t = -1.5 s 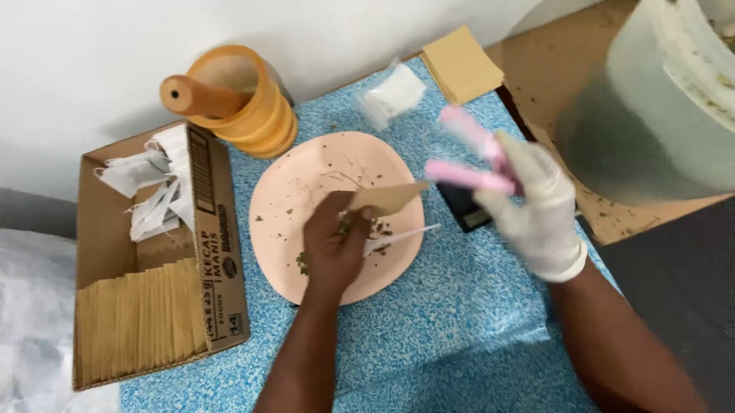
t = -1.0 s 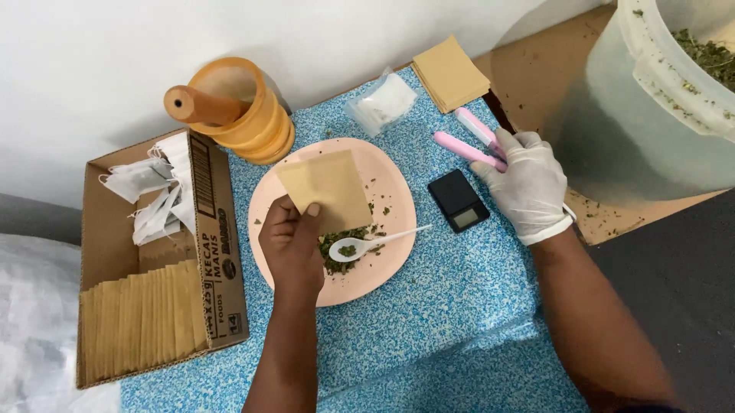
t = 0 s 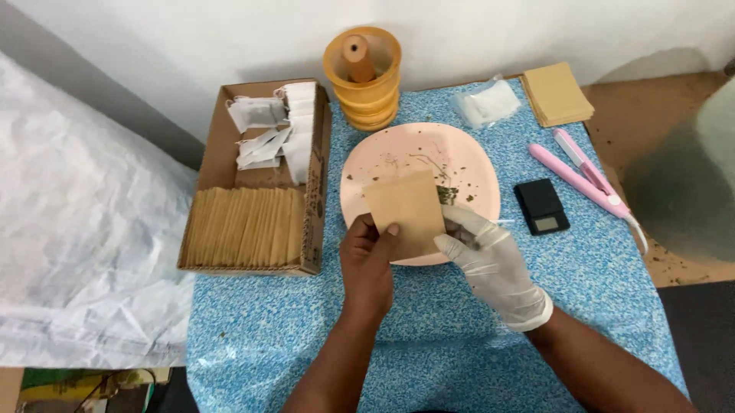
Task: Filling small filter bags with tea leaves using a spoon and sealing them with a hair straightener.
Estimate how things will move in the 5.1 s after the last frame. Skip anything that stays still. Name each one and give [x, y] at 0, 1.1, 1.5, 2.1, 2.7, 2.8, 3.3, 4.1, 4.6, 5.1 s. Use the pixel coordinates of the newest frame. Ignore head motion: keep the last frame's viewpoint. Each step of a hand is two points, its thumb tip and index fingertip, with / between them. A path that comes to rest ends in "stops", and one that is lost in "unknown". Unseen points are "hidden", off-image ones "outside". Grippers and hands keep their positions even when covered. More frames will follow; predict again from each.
brown paper envelope: [407, 216] [257, 183] [248, 202] [279, 212] [294, 218] [296, 216] hidden hidden hidden hidden
left hand: [392, 225]/[393, 219] [221, 195]/[217, 169] [234, 228]/[230, 223] [269, 239]/[275, 246] [293, 208]/[290, 194] [294, 210]/[294, 197] [294, 193]/[297, 181] [291, 212]/[287, 216] [290, 214]/[287, 217] [234, 133]/[244, 123]
right hand: [427, 237]/[435, 208] [410, 241]/[409, 214] [410, 260]/[405, 242] [414, 257]/[410, 237] [416, 255]/[412, 236] [416, 255]/[412, 236] [419, 254]/[416, 237] stops

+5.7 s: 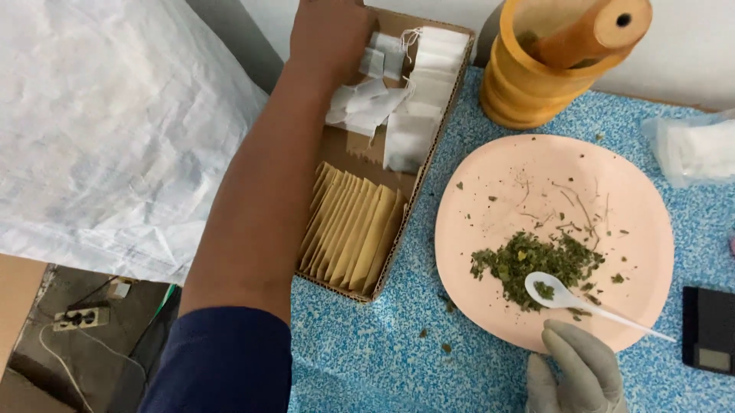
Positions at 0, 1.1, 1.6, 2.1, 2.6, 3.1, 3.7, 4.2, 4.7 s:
white filter tea bag: hidden [511, 329] [600, 371] [579, 354] [569, 344] [572, 341] [577, 271] [571, 261] [568, 261]
left hand: [350, 77]/[361, 50] [526, 333]/[552, 296] [607, 384]/[591, 310] [570, 342]/[571, 338] [560, 336]/[555, 328] [561, 339]/[562, 327] [558, 252]/[566, 249] [551, 243]/[556, 237] [554, 248]/[549, 232]
right hand: [533, 357]/[550, 328] [562, 387]/[599, 335] [589, 376]/[620, 323] [565, 364]/[593, 333] [565, 363]/[592, 326] [589, 370]/[617, 333] [599, 269]/[613, 237] [604, 262]/[622, 245] [602, 269]/[621, 256]

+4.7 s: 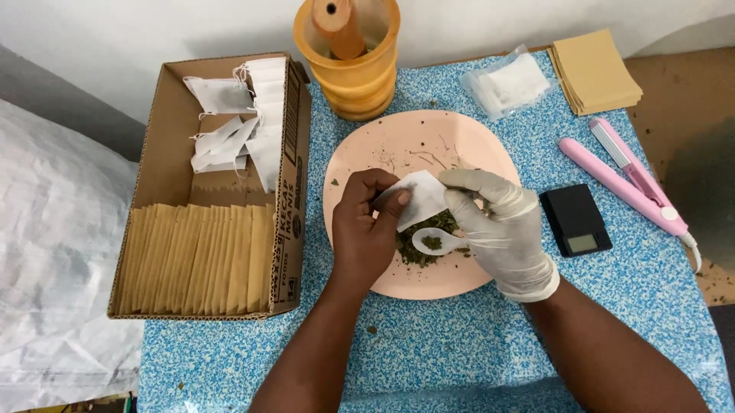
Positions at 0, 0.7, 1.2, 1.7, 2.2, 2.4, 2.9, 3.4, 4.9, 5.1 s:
left hand: [401, 192]/[393, 180] [417, 199]/[413, 190] [426, 204]/[417, 186] [422, 206]/[413, 190] [421, 203]/[417, 190] [422, 202]/[417, 192] [418, 201]/[418, 194] [426, 204]/[416, 197] [410, 196]/[412, 202] [408, 202]/[415, 186]
right hand: [442, 194]/[450, 178] [412, 194]/[427, 176] [431, 206]/[427, 187] [430, 206]/[426, 186] [430, 208]/[430, 182] [428, 209]/[428, 184] [425, 209]/[428, 181] [424, 197]/[430, 181] [417, 213]/[419, 191] [425, 194]/[429, 183]

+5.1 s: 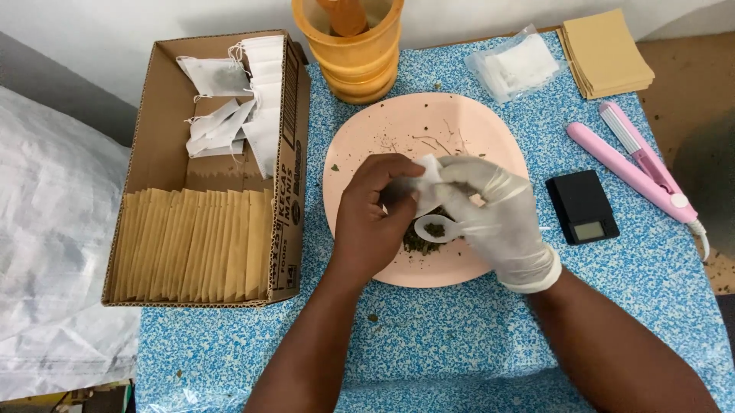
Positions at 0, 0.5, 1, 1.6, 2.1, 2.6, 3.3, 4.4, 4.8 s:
white filter tea bag: [420, 186] [421, 187] [418, 194] [422, 200] [428, 215] [428, 219] [424, 211] [414, 185] [414, 183]
left hand: [412, 188]/[419, 170] [412, 186]/[406, 163] [409, 184]/[407, 170] [413, 193]/[416, 176] [427, 212]/[432, 194] [429, 217]/[438, 197] [427, 211]/[428, 185] [402, 184]/[398, 160] [400, 181]/[392, 156]
right hand: [430, 179]/[434, 168] [439, 185]/[440, 169] [438, 195]/[429, 170] [452, 195]/[439, 175] [449, 217]/[438, 210] [439, 226]/[435, 215] [426, 210]/[433, 209] [505, 130]/[504, 125] [486, 141]/[482, 119]

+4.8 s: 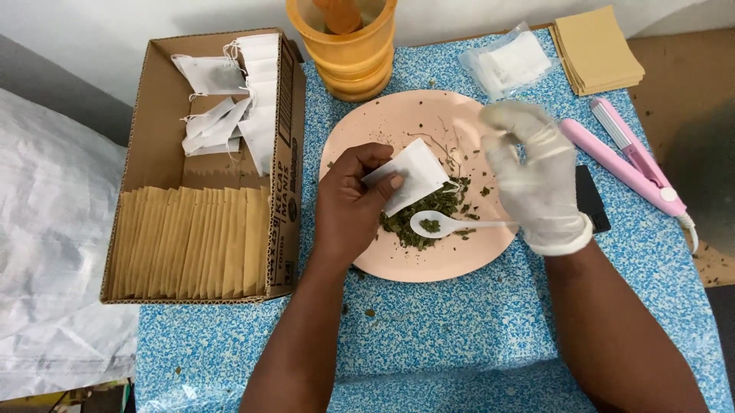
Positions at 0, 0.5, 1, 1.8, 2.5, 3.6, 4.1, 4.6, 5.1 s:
white filter tea bag: [410, 177] [410, 178] [415, 179] [419, 187] stops
left hand: [396, 174]/[388, 150] [403, 176]/[394, 154] [407, 179]/[400, 159] [416, 184]/[408, 164] [403, 175]/[402, 168] [407, 178]/[405, 167] [404, 179]/[407, 169] [416, 185]/[409, 166] [411, 177]/[409, 164]
right hand: [481, 135]/[477, 113] [451, 163]/[434, 145] [435, 177]/[449, 165] [417, 196]/[424, 172] [420, 190]/[423, 170] [409, 199]/[409, 180] [414, 205]/[419, 183] [409, 210]/[415, 183] [426, 196]/[426, 182]

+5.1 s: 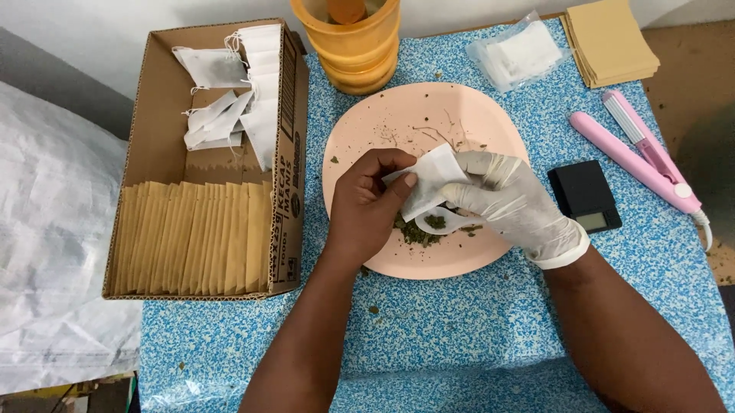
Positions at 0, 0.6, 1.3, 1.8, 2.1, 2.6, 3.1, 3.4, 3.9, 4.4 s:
white filter tea bag: [427, 180] [423, 176] [437, 205] [426, 200] [424, 189] [423, 184] stops
left hand: [416, 173]/[415, 160] [422, 188]/[415, 155] [425, 218]/[441, 171] [425, 209]/[429, 164] [419, 198]/[429, 155] [425, 194]/[429, 157] [433, 192]/[427, 156] [428, 188]/[418, 156] [428, 187]/[421, 158] [437, 207]/[416, 157]
right hand: [433, 194]/[432, 179] [437, 186]/[431, 174] [469, 206]/[448, 197] [443, 213]/[435, 198] [436, 207]/[431, 192] [437, 192]/[434, 180] [445, 180]/[431, 173] [436, 186]/[430, 185] [436, 182]/[432, 182] [441, 180]/[438, 181]

